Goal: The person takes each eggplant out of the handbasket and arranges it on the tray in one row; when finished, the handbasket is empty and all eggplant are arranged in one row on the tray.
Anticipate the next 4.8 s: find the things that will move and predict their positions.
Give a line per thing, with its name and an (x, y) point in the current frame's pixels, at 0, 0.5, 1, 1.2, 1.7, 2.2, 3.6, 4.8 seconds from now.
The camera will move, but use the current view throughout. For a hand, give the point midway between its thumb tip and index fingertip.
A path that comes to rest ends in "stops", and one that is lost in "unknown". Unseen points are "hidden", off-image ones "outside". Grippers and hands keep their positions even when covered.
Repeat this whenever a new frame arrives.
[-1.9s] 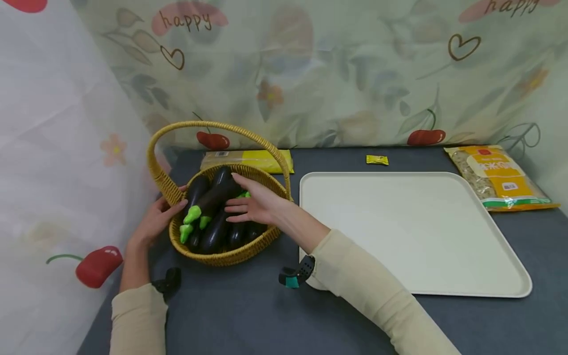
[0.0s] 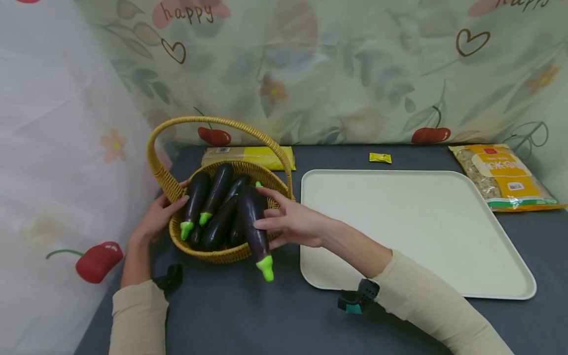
dark purple eggplant with green stem: (255, 226) (312, 237) (322, 213) (317, 209) (311, 207) stops
right hand: (259, 204) (310, 217) (325, 199) (321, 195) (316, 193) (324, 189) (230, 188) (208, 185)

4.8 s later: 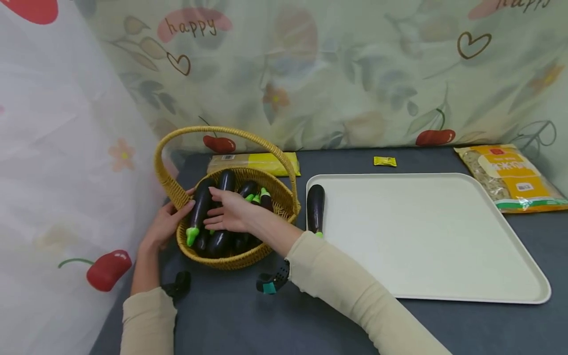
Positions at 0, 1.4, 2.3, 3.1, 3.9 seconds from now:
dark purple eggplant with green stem: (201, 207) (207, 200) (236, 221) (322, 241) (337, 208)
right hand: (214, 192) (212, 197) (249, 215) (329, 232) (341, 204)

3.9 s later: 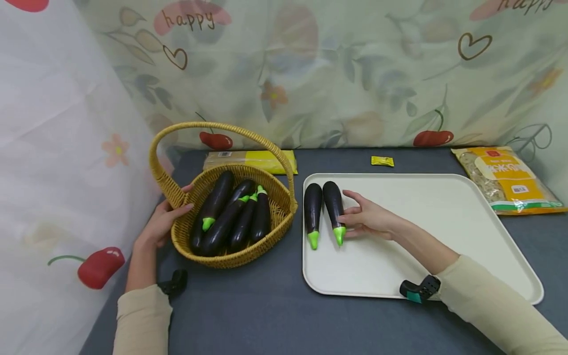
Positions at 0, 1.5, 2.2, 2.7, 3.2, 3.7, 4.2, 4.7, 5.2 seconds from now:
right hand: (339, 203) (334, 198) (334, 198) (337, 195) (335, 195) (333, 194) (343, 183) (323, 196) (272, 209)

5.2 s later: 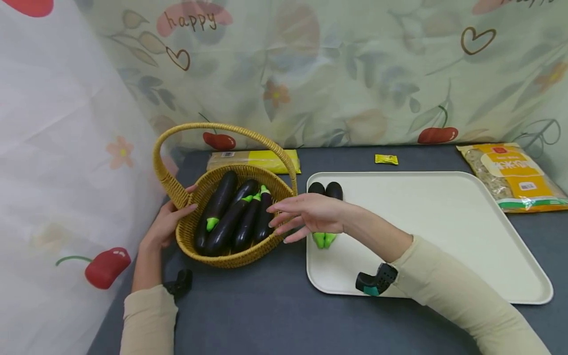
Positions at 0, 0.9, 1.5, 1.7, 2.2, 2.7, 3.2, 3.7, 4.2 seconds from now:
plump dark purple eggplant with green stem: (225, 228) (220, 226) (213, 223) (211, 222) (208, 219) (213, 213) (227, 205) (253, 244) (308, 255)
right hand: (275, 209) (233, 206) (218, 212) (216, 213) (213, 219) (216, 208) (234, 198) (257, 237) (307, 247)

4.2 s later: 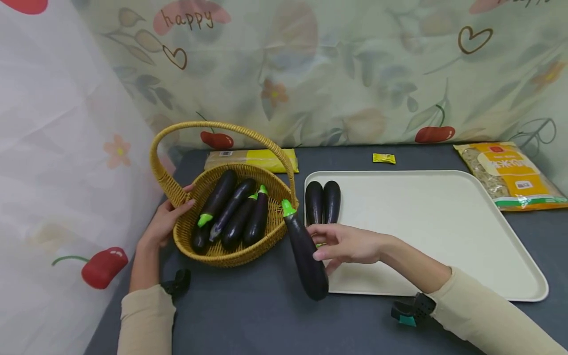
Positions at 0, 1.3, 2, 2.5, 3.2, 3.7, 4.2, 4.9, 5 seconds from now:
plump dark purple eggplant with green stem: (306, 254) (350, 214) (353, 217) (353, 215) (351, 215) stops
right hand: (305, 246) (350, 203) (351, 205) (346, 204) (348, 204) (348, 204) (355, 195) (326, 197) (314, 201)

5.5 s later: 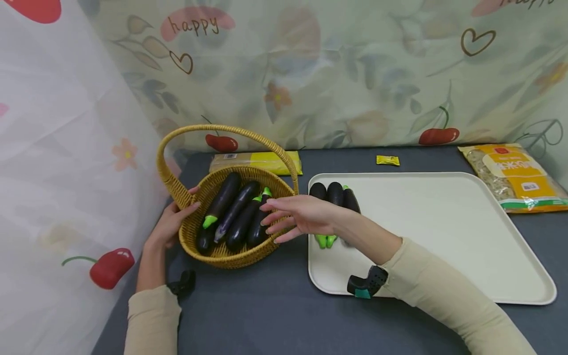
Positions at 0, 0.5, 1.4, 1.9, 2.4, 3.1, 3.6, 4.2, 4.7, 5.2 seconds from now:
dark purple eggplant with green stem: (225, 197) (225, 197) (216, 198) (210, 195) (209, 192) (218, 185) (220, 193) (261, 237) (314, 256) (358, 230)
right hand: (267, 205) (247, 189) (232, 184) (214, 190) (209, 189) (219, 180) (222, 188) (261, 226) (308, 246) (351, 222)

